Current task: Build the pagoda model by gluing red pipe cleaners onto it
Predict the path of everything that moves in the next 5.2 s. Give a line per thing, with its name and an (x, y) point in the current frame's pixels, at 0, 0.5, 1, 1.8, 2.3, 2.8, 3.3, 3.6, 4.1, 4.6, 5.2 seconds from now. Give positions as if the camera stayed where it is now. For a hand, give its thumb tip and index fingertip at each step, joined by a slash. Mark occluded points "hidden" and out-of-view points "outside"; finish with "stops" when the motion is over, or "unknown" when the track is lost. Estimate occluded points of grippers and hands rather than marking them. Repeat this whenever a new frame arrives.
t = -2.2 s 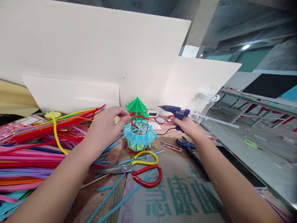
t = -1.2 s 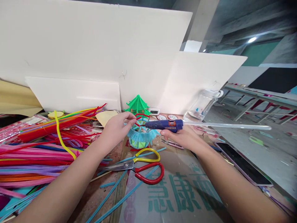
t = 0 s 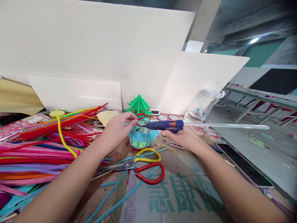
dark blue hot glue gun: (167, 125) (166, 125) (170, 126) (183, 122) (182, 122) (181, 122) (181, 124) (190, 113) (170, 123) (175, 124) (175, 124)
right hand: (159, 130)/(155, 124) (159, 130)/(154, 122) (163, 131)/(164, 135) (172, 126)/(168, 124) (173, 126)/(168, 124) (172, 126)/(170, 126) (172, 128)/(172, 130) (180, 116)/(178, 129) (169, 126)/(168, 126) (177, 130)/(179, 130) (150, 119)/(147, 120)

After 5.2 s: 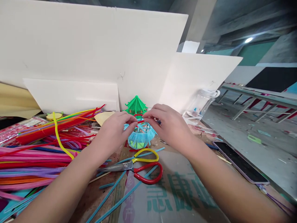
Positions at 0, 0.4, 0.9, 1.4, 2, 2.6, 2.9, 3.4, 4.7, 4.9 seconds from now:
left hand: (138, 123)/(136, 125) (140, 125)/(138, 127) (134, 123)/(135, 122) (135, 124)/(136, 124) (135, 124)/(135, 124) (141, 126)/(143, 123) (142, 127)/(144, 124) (143, 128)/(145, 126) (141, 128)/(142, 126) (142, 128)/(143, 127)
right hand: (146, 120)/(143, 121) (143, 124)/(143, 125) (145, 124)/(144, 127) (145, 125)/(144, 127) (144, 124)/(143, 123) (149, 131)/(148, 135) (146, 130)/(147, 135) stops

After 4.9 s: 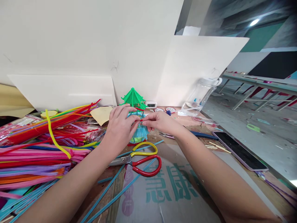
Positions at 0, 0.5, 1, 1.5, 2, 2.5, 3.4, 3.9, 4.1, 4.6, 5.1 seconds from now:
left hand: (138, 121)/(139, 120) (137, 121)/(139, 119) (135, 119)/(137, 115) (128, 119)/(131, 119) (128, 119)/(130, 118) (128, 119)/(130, 119) (127, 118)/(129, 118) (134, 120)/(139, 117) (136, 121)/(139, 118) stops
right hand: (142, 123)/(143, 128) (142, 125)/(143, 129) (142, 124)/(143, 129) (148, 116)/(146, 118) (137, 120)/(135, 121) (136, 120)/(134, 121) (140, 124)/(143, 130) (139, 124)/(142, 129) stops

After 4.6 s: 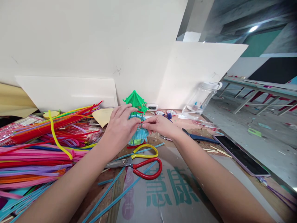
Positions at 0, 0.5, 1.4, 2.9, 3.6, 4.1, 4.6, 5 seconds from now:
left hand: (138, 123)/(139, 123) (138, 124)/(141, 122) (127, 119)/(131, 118) (128, 119)/(133, 122) (125, 119)/(130, 125) (125, 119)/(132, 123) (129, 121)/(140, 118) (132, 123)/(141, 122)
right hand: (141, 126)/(142, 131) (141, 126)/(142, 131) (148, 121)/(148, 125) (140, 126)/(139, 128) stops

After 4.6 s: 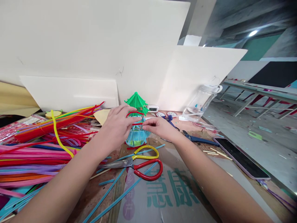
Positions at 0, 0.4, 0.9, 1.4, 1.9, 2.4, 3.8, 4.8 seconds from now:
left hand: (131, 122)/(142, 119) (134, 124)/(142, 123) (133, 124)/(142, 124) (135, 124)/(142, 124) (130, 118)/(132, 113) (137, 132)/(132, 112) (134, 123)/(135, 121) (135, 126)/(137, 127)
right hand: (142, 127)/(141, 130) (142, 127)/(140, 129) (142, 128)/(140, 130) (143, 127)/(141, 130) (150, 121)/(149, 123) (149, 124)/(144, 119) (144, 127)/(141, 128) (139, 129)/(137, 132)

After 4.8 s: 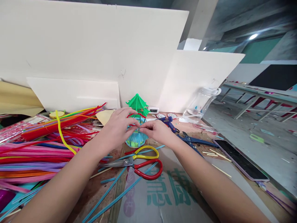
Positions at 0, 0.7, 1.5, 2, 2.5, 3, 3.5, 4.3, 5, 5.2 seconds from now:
left hand: (136, 126)/(138, 127) (136, 127)/(139, 128) (126, 122)/(131, 126) (129, 122)/(134, 122) (136, 125)/(136, 126) (136, 125)/(136, 125) (134, 125)/(138, 127) (135, 126)/(138, 128) (134, 125)/(139, 126) (131, 121)/(136, 120)

